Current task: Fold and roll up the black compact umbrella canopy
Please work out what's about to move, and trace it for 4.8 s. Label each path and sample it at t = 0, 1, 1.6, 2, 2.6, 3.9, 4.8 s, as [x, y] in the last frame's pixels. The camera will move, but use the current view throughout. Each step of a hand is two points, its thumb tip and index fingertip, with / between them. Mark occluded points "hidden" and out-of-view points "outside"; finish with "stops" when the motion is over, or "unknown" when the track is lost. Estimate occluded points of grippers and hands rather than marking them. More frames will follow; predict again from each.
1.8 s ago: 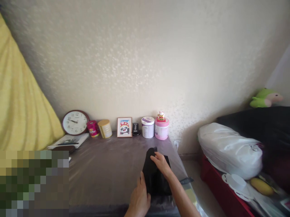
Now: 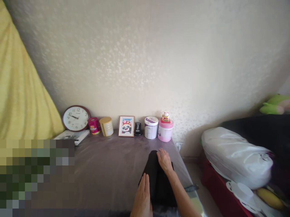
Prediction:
left hand: [146, 206]/[147, 176] [145, 206]/[146, 176] [146, 204]/[145, 179] [146, 203]/[144, 184] [149, 195]/[151, 177] [149, 197]/[147, 175] [144, 205]/[145, 176]
right hand: [159, 153]/[158, 150] [165, 166]/[164, 165] [148, 161]/[149, 157] [146, 163]/[145, 161] [145, 165]/[141, 167] [172, 163]/[169, 164] [157, 160]/[156, 158]

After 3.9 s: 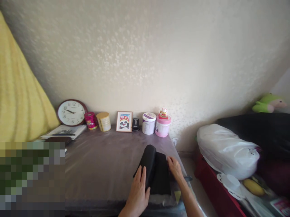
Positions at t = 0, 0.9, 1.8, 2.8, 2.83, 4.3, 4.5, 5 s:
left hand: [146, 187]/[145, 168] [141, 195]/[142, 169] [142, 192]/[137, 169] [141, 190]/[143, 170] [141, 190]/[143, 170] [140, 191]/[141, 170] stops
right hand: [168, 157]/[166, 158] [154, 154]/[153, 153] [142, 156]/[140, 158] [141, 159]/[138, 161] [141, 160]/[138, 162] [168, 155]/[166, 154] [166, 160]/[164, 161] [163, 164]/[163, 165]

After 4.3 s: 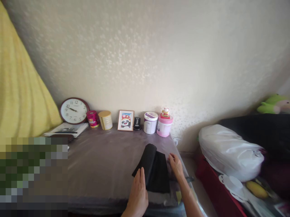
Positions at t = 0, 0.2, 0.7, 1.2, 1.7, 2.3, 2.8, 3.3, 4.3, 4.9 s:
right hand: [169, 155]/[168, 154] [168, 160]/[166, 161] [165, 164]/[164, 165] [152, 157]/[152, 153] [144, 157]/[145, 153] [142, 158]/[140, 161] [142, 158]/[139, 161] [143, 156]/[139, 156] [163, 159]/[161, 159] [148, 155]/[149, 151]

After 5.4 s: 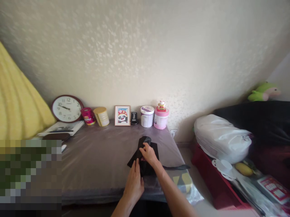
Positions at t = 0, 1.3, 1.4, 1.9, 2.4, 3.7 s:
right hand: [141, 149]/[141, 144] [141, 146]/[138, 145] [142, 144]/[138, 143] [158, 142]/[156, 140] [155, 150]/[155, 147] [149, 147]/[148, 145]

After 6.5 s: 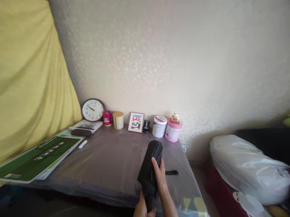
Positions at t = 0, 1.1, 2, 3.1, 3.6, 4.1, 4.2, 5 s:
black compact umbrella: [150, 171] [154, 173] [154, 176] [154, 175] [154, 176] [154, 175] [154, 172] [152, 171]
left hand: [155, 209]/[149, 190] [157, 205]/[154, 186] [150, 210]/[144, 176] [153, 213]/[147, 180] [154, 206]/[149, 177] [149, 205]/[143, 171] [151, 196]/[141, 169] [144, 191]/[149, 170]
right hand: [154, 159]/[156, 155] [157, 162]/[154, 160] [154, 163]/[156, 162] [155, 165]/[156, 162] [157, 165]/[154, 166] [154, 165]/[154, 164] [154, 165]/[154, 164] [156, 174]/[155, 172]

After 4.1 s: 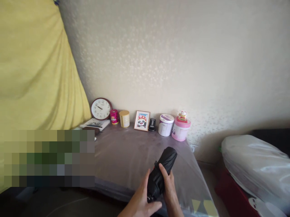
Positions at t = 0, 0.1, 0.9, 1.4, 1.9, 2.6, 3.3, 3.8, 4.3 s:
black compact umbrella: [160, 174] [161, 171] [159, 169] [159, 170] [159, 170] [155, 171] [156, 170] [156, 171] [151, 165]
left hand: [156, 204]/[150, 169] [158, 195]/[148, 168] [150, 189]/[156, 169] [150, 189]/[159, 174] [150, 190]/[158, 176] [141, 199]/[148, 174] [139, 194]/[148, 171] [141, 190]/[146, 170] [128, 184]/[139, 164]
right hand: [160, 165]/[160, 163] [161, 164]/[161, 163] [163, 173]/[161, 171] [167, 180]/[167, 179] [159, 169]/[160, 170] [163, 167]/[160, 163] [157, 165]/[154, 165] [181, 173]/[179, 172] [181, 176]/[177, 174]

